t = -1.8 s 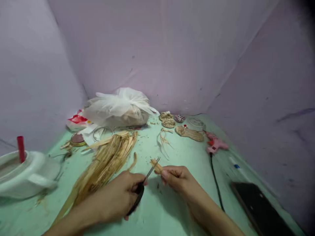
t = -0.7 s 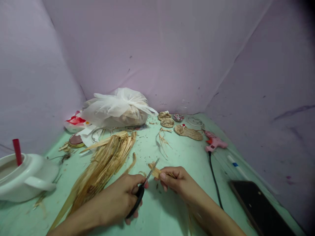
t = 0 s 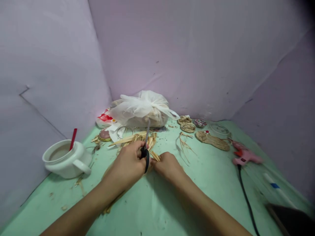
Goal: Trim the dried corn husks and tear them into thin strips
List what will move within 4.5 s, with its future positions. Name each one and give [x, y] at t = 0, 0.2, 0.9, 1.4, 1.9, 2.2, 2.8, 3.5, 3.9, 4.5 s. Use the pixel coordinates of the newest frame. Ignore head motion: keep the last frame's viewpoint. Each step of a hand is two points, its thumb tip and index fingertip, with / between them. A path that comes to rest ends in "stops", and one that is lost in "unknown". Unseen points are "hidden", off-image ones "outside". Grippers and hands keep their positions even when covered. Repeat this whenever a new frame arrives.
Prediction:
black-handled scissors: [151, 155] [147, 147] [164, 181] [169, 182] [164, 174] [133, 138] [127, 136] [170, 177] [170, 180] [169, 185]
bunch of trimmed corn husks: [160, 161] [184, 181] [218, 211] [214, 205] [215, 195] [214, 191] [176, 177] [195, 197] [217, 194] [207, 189]
right hand: [153, 162]/[162, 166] [162, 161]/[164, 165] [193, 165]/[192, 176] [189, 176]/[190, 187] [193, 174]/[194, 182] [190, 172]/[201, 182] [157, 154]/[163, 156] [187, 166]/[177, 167] [196, 166]/[194, 179] [191, 181]/[194, 195]

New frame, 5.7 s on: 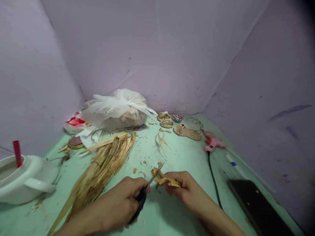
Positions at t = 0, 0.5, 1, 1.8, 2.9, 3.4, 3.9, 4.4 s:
black-handled scissors: [144, 190] [144, 191] [117, 154] [67, 118] [138, 161] [141, 165] [146, 169] [142, 166]
bunch of trimmed corn husks: [172, 184] [172, 187] [181, 180] [180, 170] [173, 195] [178, 201] [170, 203] [169, 191]
left hand: [138, 211]/[148, 204] [137, 211]/[150, 199] [117, 165]/[119, 156] [81, 126]/[70, 112] [153, 170]/[143, 158] [149, 180]/[146, 159] [155, 180]/[150, 162] [155, 176]/[146, 161]
right hand: [169, 190]/[167, 196] [173, 198]/[162, 199] [164, 177]/[171, 183] [163, 167]/[163, 173] [154, 177]/[148, 171] [157, 178]/[149, 182] [155, 181]/[151, 189] [150, 184]/[150, 198]

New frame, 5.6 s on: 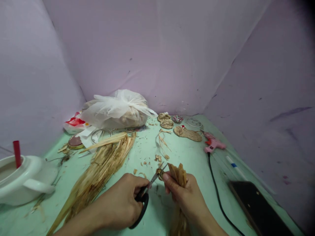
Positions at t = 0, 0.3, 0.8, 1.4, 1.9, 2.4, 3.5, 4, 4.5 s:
black-handled scissors: [147, 190] [148, 189] [146, 191] [147, 190] [147, 185] [105, 147] [115, 144] [88, 131] [87, 132]
bunch of trimmed corn husks: [180, 193] [183, 194] [180, 192] [183, 193] [180, 197] [185, 187] [176, 185] stops
left hand: [145, 207]/[148, 207] [147, 205]/[152, 203] [147, 206]/[150, 202] [141, 203]/[148, 201] [145, 201]/[152, 193] [103, 154]/[105, 150] [112, 150]/[114, 144] [101, 140]/[94, 127] [96, 139]/[90, 126]
right hand: [162, 173]/[167, 191] [165, 173]/[173, 191] [161, 179]/[172, 196] [167, 167]/[172, 183] [165, 169]/[170, 185] [166, 187]/[178, 188] [157, 188]/[173, 191] [157, 189]/[172, 192] [155, 191]/[169, 193]

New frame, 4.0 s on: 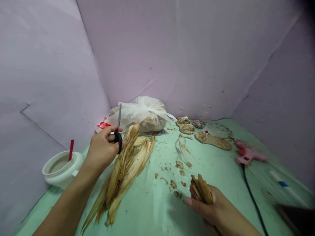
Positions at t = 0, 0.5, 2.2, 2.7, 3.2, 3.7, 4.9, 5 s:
black-handled scissors: [118, 134] [118, 134] [196, 216] [172, 177] [172, 176] [179, 196] [147, 157] [144, 156]
bunch of trimmed corn husks: [204, 195] [203, 195] [214, 200] [211, 204] [208, 209] [220, 213] [219, 211] [221, 209]
left hand: [128, 142]/[122, 130] [126, 141]/[119, 130] outside/[198, 220] [188, 195]/[176, 172] [184, 188]/[175, 172] [172, 205]/[180, 202] [155, 170]/[157, 165] unknown
right hand: [183, 196]/[199, 202] [181, 197]/[196, 202] [201, 172]/[187, 170] [186, 187]/[190, 202] [183, 192]/[187, 203] [199, 176]/[202, 187] [200, 178]/[202, 183] [196, 182]/[193, 181]

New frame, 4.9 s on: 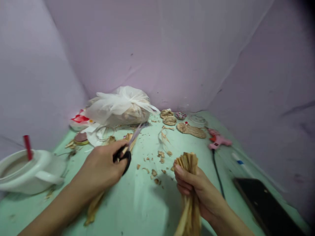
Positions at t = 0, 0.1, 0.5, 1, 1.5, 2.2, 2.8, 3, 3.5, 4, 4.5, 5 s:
black-handled scissors: [126, 149] [124, 149] [118, 146] [98, 130] [153, 169] [141, 158] [145, 163] [142, 160] [129, 150] [135, 160] [149, 167] [157, 173]
bunch of trimmed corn husks: [190, 191] [192, 190] [188, 184] [186, 178] [185, 192] [180, 187] [174, 190] [177, 194] [182, 192] [180, 193] [177, 191] [187, 192]
wide pale corn husk: hidden hidden hidden [95, 181] [161, 194] [149, 189] [149, 199] [148, 197] [136, 192] [114, 177] stops
split tan corn husk: hidden hidden hidden [107, 163] [167, 191] [161, 186] [154, 199] [157, 196] [168, 196] [164, 198] [162, 202] [170, 206]
right hand: [176, 165]/[178, 169] [172, 169]/[171, 169] [170, 169]/[169, 171] [168, 170]/[166, 171] [166, 169]/[169, 171] [163, 174]/[166, 176] [153, 182]/[155, 177] [156, 176]/[158, 180] [166, 178]/[172, 184] [161, 179]/[168, 184] [156, 187]/[166, 187] [166, 170]/[167, 170]

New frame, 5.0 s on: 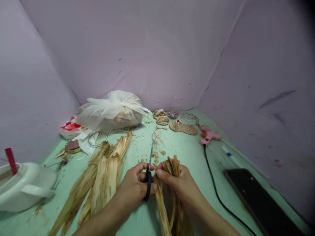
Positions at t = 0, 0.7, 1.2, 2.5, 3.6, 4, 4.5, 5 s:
black-handled scissors: [149, 174] [138, 167] [144, 171] [110, 145] [144, 179] [129, 161] [142, 177] [147, 188]
bunch of trimmed corn husks: [176, 188] [180, 192] [173, 193] [193, 198] [186, 200] [188, 195] [180, 193] [183, 196]
split tan corn husk: [162, 205] [154, 203] [158, 209] [141, 177] [142, 225] stops
left hand: [160, 186]/[154, 170] [145, 177]/[143, 160] [155, 185]/[149, 165] [122, 150]/[116, 138] [154, 196]/[155, 176] [143, 169]/[135, 157] [156, 185]/[149, 177] [150, 203]/[154, 200]
right hand: [156, 169]/[159, 169] [161, 188]/[167, 186] [150, 179]/[157, 178] [169, 191]/[165, 177] [165, 181]/[160, 171] [166, 163]/[167, 164] [160, 166]/[163, 173] [160, 174]/[166, 179]

